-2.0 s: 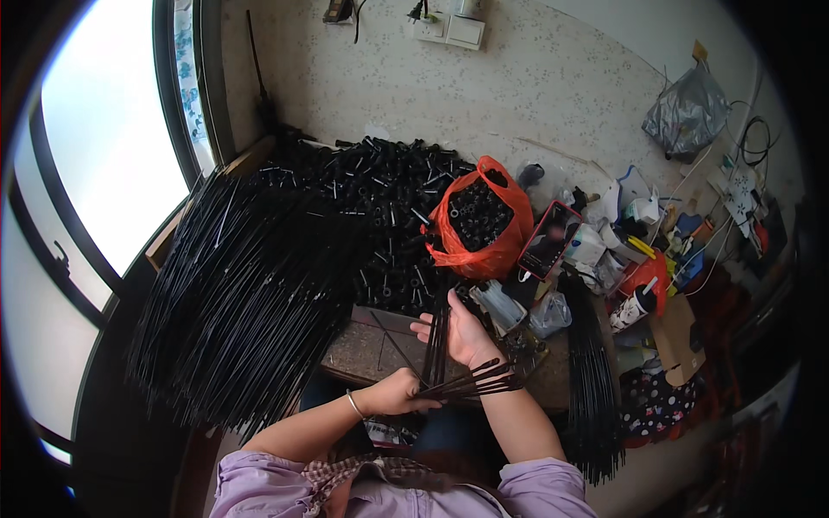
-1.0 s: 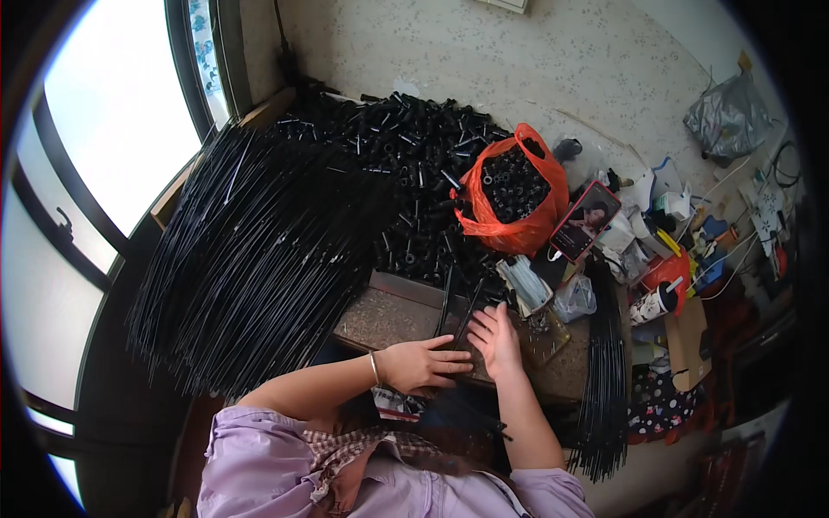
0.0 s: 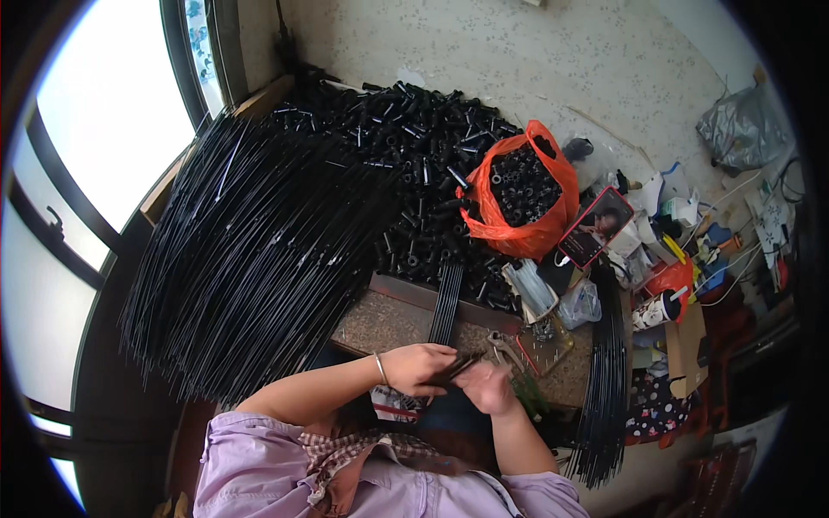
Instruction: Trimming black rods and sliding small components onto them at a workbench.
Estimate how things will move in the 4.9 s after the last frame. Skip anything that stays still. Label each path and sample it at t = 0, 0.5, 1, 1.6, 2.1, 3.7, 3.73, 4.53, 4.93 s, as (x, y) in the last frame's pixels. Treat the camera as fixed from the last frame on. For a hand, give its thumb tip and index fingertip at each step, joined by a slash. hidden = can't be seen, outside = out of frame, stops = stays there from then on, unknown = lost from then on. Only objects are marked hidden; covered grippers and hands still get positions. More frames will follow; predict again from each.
bundle of black umbrella ribs: (439, 356) (438, 354) (436, 351) (443, 343) (454, 324) (442, 337) (441, 336) (442, 335) (431, 356)
thin metal tie wire: hidden hidden hidden hidden (519, 287) (496, 372) (496, 370) (457, 360) hidden
left hand: (431, 394)/(458, 380) (441, 395)/(448, 384) (435, 391)/(457, 364) (475, 399)/(488, 388) (471, 381)/(488, 367) (486, 390)/(495, 366) (485, 391)/(494, 367) (471, 394)/(489, 358) (428, 381)/(450, 331)
right hand: (481, 370)/(447, 342) (463, 395)/(453, 370) (448, 391)/(438, 370) (502, 324)/(482, 277) (519, 291)/(522, 290) (512, 382)/(502, 370) (512, 381)/(502, 371) (483, 379)/(472, 365) (444, 444)/(435, 435)

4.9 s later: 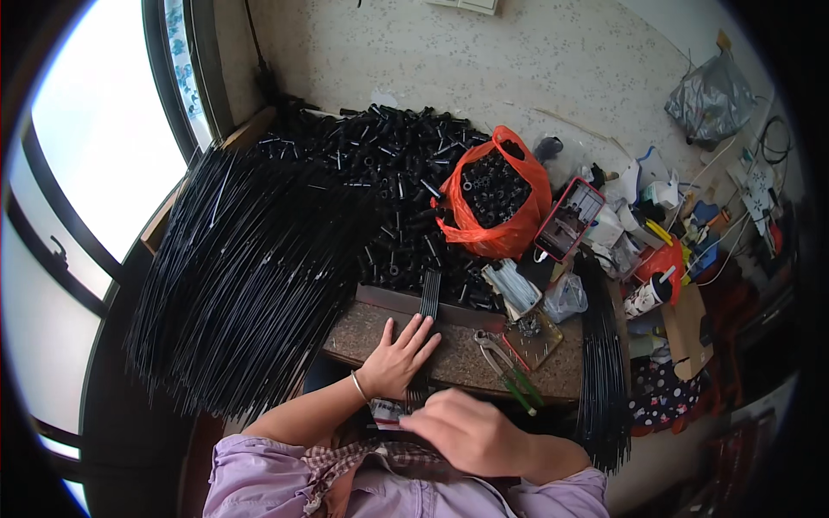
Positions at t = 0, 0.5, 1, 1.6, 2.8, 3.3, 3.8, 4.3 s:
thin metal tie wire: hidden (499, 278) (456, 299) (439, 302) (457, 297) (506, 293) (444, 305) (444, 307)
left hand: (421, 384)/(437, 333) (401, 398)/(425, 359) (402, 404)/(423, 357) (407, 409)/(423, 358) (399, 407)/(424, 360) (401, 406)/(426, 368) (395, 410)/(425, 368) unknown
right hand: (426, 432)/(414, 421) (502, 280)/(504, 278) (468, 296)/(465, 291) (455, 306)/(451, 304) (463, 288)/(466, 281) (512, 291)/(514, 291) (464, 306)/(461, 302) (461, 309)/(457, 306)

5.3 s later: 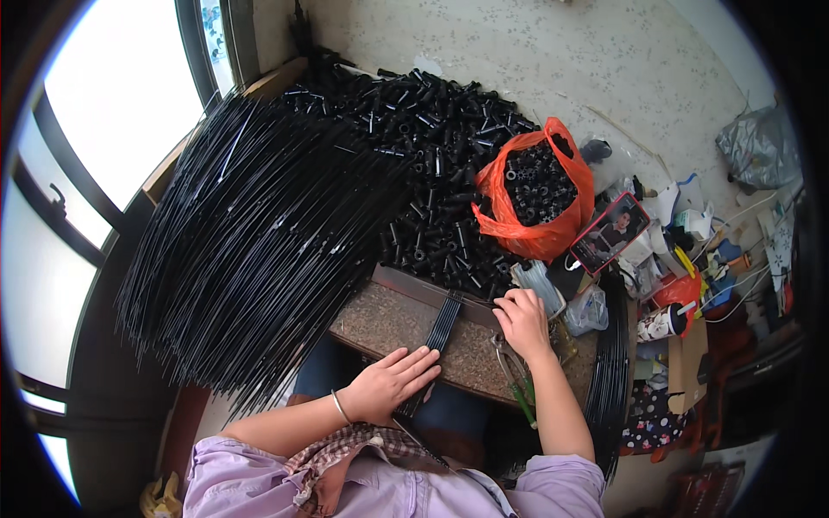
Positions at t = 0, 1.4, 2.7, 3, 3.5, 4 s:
bundle of black umbrella ribs: (427, 364) hidden (425, 366) (428, 366) (424, 382) (504, 465)
thin metal tie wire: (484, 306) (471, 303) (480, 303) (458, 295) hidden hidden
right hand: (499, 312)/(499, 304) (486, 308)/(482, 304) (499, 309)/(495, 303) (471, 298)/(469, 292) (436, 454)/(419, 423) outside/(614, 502)

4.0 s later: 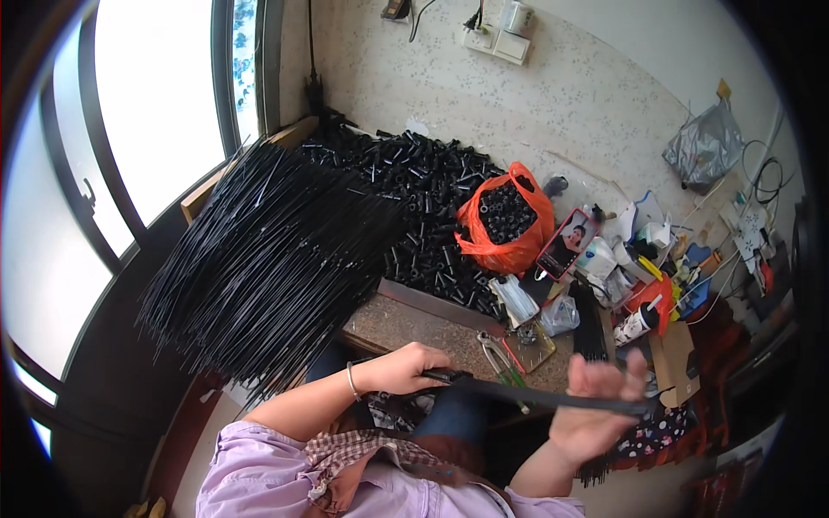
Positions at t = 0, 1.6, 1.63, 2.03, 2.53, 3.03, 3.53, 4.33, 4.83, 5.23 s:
bundle of black umbrella ribs: (499, 391) (424, 400) (423, 399) (421, 399) (420, 410) (415, 415) stops
long black plastic runner sleeve: hidden hidden hidden (417, 207) (407, 243) (407, 326) (394, 337) stops
small black plastic notched hub: hidden hidden hidden hidden hidden hidden (402, 349) (427, 353) stops
thin metal tie wire: hidden (459, 353) (457, 353) (457, 347) (457, 357) (450, 360) (447, 360) (439, 358) stops
left hand: (452, 382)/(455, 370) (453, 277)/(461, 271) (451, 270)/(456, 265) (429, 219)/(422, 213) (407, 250)/(402, 246) (426, 338)/(419, 340) (412, 346)/(415, 343) (419, 355)/(423, 345) stops
right hand: (613, 417)/(594, 382) (447, 350)/(436, 349) (446, 349)/(436, 349) (444, 345)/(434, 344) (452, 357)/(447, 357) (444, 360)/(442, 359) (444, 361)/(442, 357) (440, 362)/(445, 358) (437, 363)/(443, 359) unknown

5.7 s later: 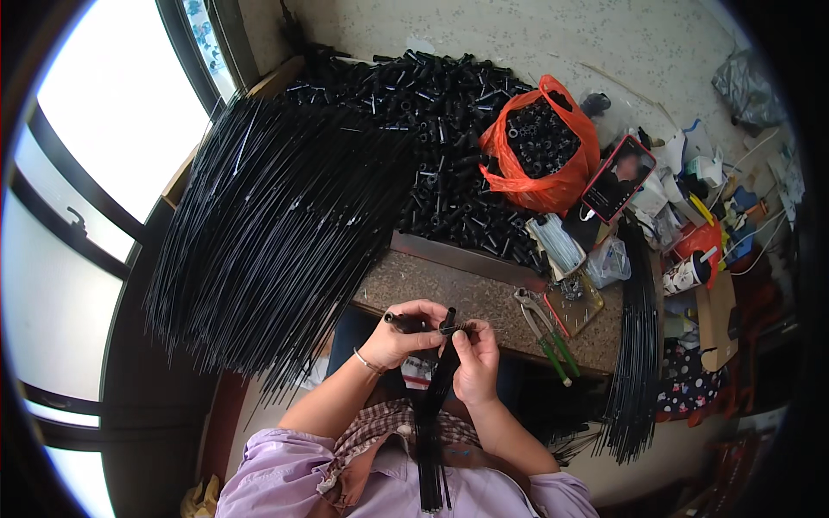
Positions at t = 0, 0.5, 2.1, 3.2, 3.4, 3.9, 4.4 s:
bundle of black umbrella ribs: (434, 395) (433, 396) (432, 401) (425, 410) (427, 410) (426, 413) (444, 402)
long black plastic runner sleeve: (403, 322) (425, 337) (451, 295) (469, 320) (471, 321) (477, 336) (472, 354)
left hand: (441, 341)/(444, 317) (446, 333)/(446, 317) (463, 319)/(455, 286) (453, 355)/(463, 330) (455, 355)/(459, 334) (450, 357)/(461, 342) (451, 371)/(450, 365)
right hand: (458, 334)/(465, 327) (459, 334)/(459, 333) (451, 343)/(448, 347) (464, 352)/(452, 334) (465, 354)/(454, 336) (471, 363)/(454, 341) (457, 392)/(445, 378)

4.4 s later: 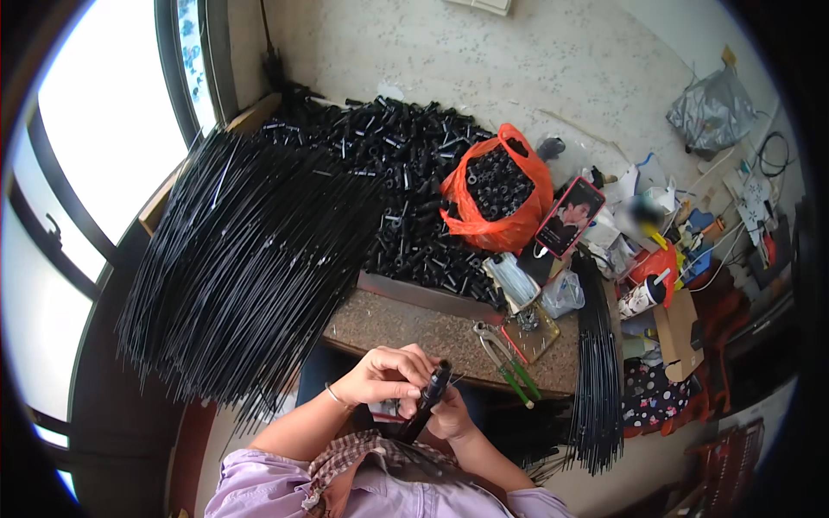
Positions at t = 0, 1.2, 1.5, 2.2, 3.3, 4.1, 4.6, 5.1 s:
bundle of black umbrella ribs: (414, 425) (390, 390) (389, 390) (381, 392) (376, 396) (382, 397) (382, 382) (421, 354)
green-handled pliers: (505, 361) (505, 361) (505, 361) (505, 361) (505, 361) (505, 361) (505, 361) (483, 370)
long black plastic runner sleeve: (438, 381) (412, 353) (407, 360) (400, 368) (397, 362) (388, 363) (383, 343) (433, 336)
left hand: (420, 395)/(419, 390) (402, 384)/(410, 357) (400, 386)/(408, 362) (386, 394)/(400, 375) (389, 398)/(403, 367) (404, 391)/(410, 379) (404, 376)/(405, 366) (447, 373)/(434, 361)
right hand: (426, 416)/(414, 404) (403, 393)/(413, 381) (403, 391)/(409, 381) (399, 391)/(407, 381) (394, 390)/(403, 382) (395, 384)/(413, 359) (424, 379)/(457, 344) (484, 412)/(489, 388)

